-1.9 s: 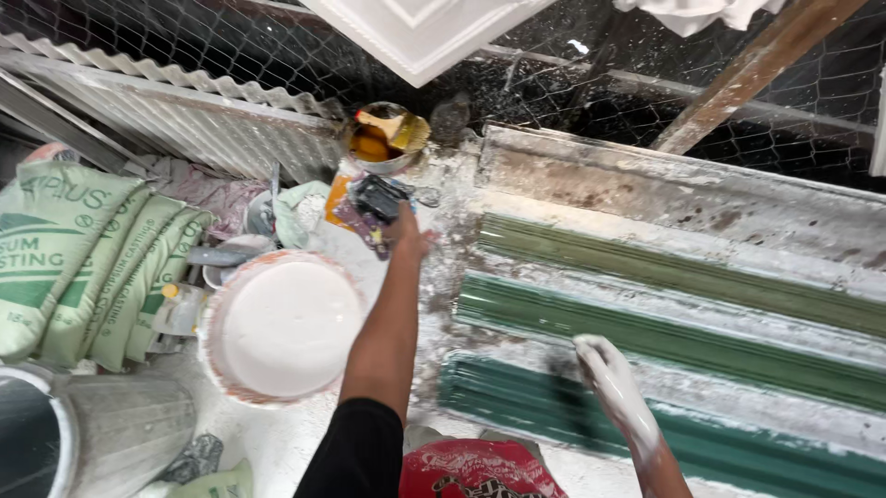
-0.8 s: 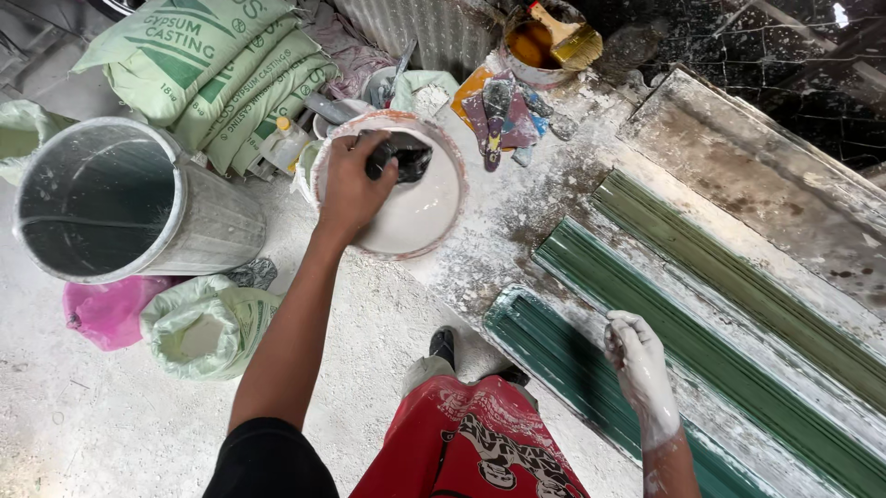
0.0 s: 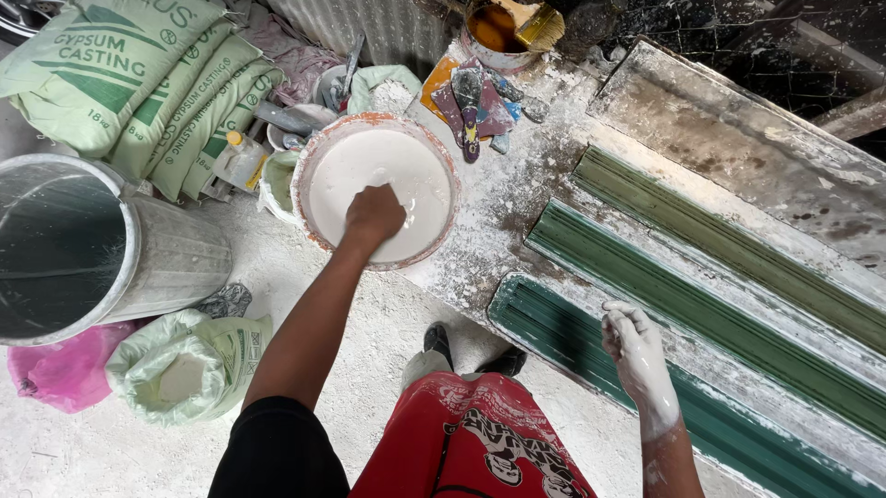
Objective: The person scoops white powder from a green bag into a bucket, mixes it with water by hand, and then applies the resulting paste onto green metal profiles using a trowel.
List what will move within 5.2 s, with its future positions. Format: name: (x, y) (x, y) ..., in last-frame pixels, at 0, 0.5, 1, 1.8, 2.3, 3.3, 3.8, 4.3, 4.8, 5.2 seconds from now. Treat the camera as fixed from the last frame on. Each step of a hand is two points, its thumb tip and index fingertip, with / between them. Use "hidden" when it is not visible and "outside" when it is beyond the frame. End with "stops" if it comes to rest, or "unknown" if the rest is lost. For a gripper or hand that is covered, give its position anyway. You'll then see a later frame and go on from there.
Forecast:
small plastic scoop: (383, 173) (384, 180) (376, 175) (443, 170) (568, 172) (566, 173) (632, 198) (792, 285) outside outside
left hand: (394, 210)/(385, 208) (357, 194)/(362, 171) (352, 192)/(355, 167) (409, 178)/(415, 156) (538, 171)/(536, 155) (549, 171)/(547, 154) (615, 195)/(618, 178) (785, 266)/(785, 251) outside outside
right hand: (614, 313)/(607, 310) (605, 299)/(597, 295) (602, 303)/(594, 299) (626, 342)/(618, 336) (694, 386)/(687, 377) (721, 397)/(715, 386) (762, 423)/(754, 413) outside outside outside

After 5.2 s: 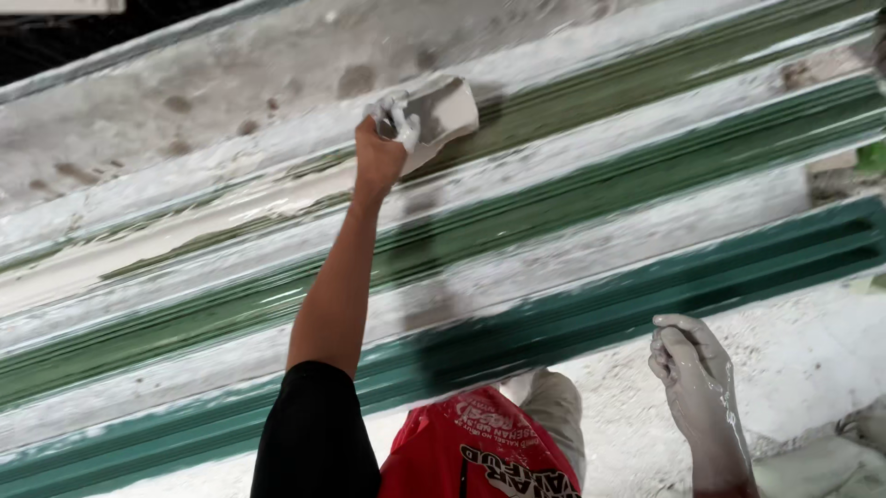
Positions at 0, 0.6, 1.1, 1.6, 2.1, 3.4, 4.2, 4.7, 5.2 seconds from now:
small plastic scoop: (438, 115) (664, 47) (802, 57) (734, 142) (444, 241) outside outside outside outside
left hand: (414, 113)/(408, 100) (639, 56)/(631, 38) (785, 70)/(766, 58) (734, 154)/(706, 139) (451, 254)/(419, 249) outside outside outside outside
right hand: (667, 333)/(658, 320) outside outside outside (676, 227)/(668, 228) (69, 372)/(70, 369) outside outside outside

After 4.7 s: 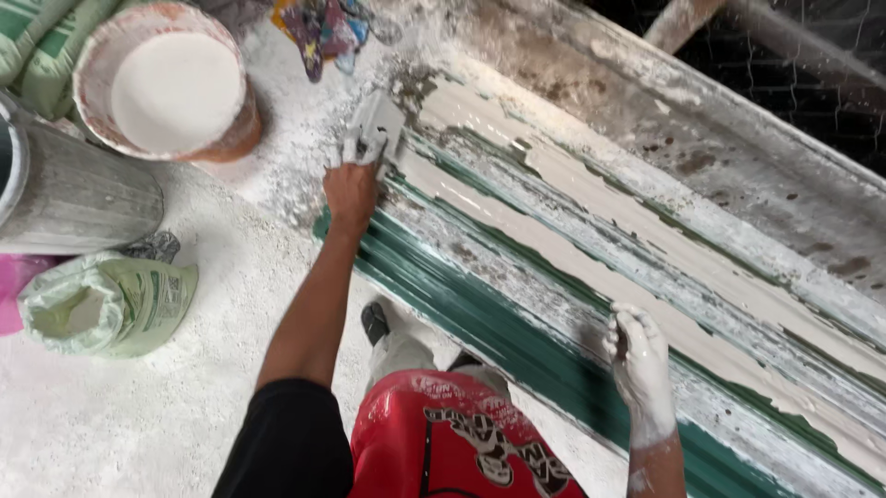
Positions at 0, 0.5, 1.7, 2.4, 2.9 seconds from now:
small plastic scoop: (377, 127) (387, 138) hidden (203, 91) (223, 85)
left hand: (363, 176)/(373, 168) (382, 184)/(384, 168) (231, 132)/(232, 124) (166, 94)/(178, 79) (175, 79)/(198, 72)
right hand: (625, 313)/(617, 309) (528, 275)/(524, 270) (435, 250)/(431, 244) (435, 254)/(429, 249) (445, 276)/(442, 269)

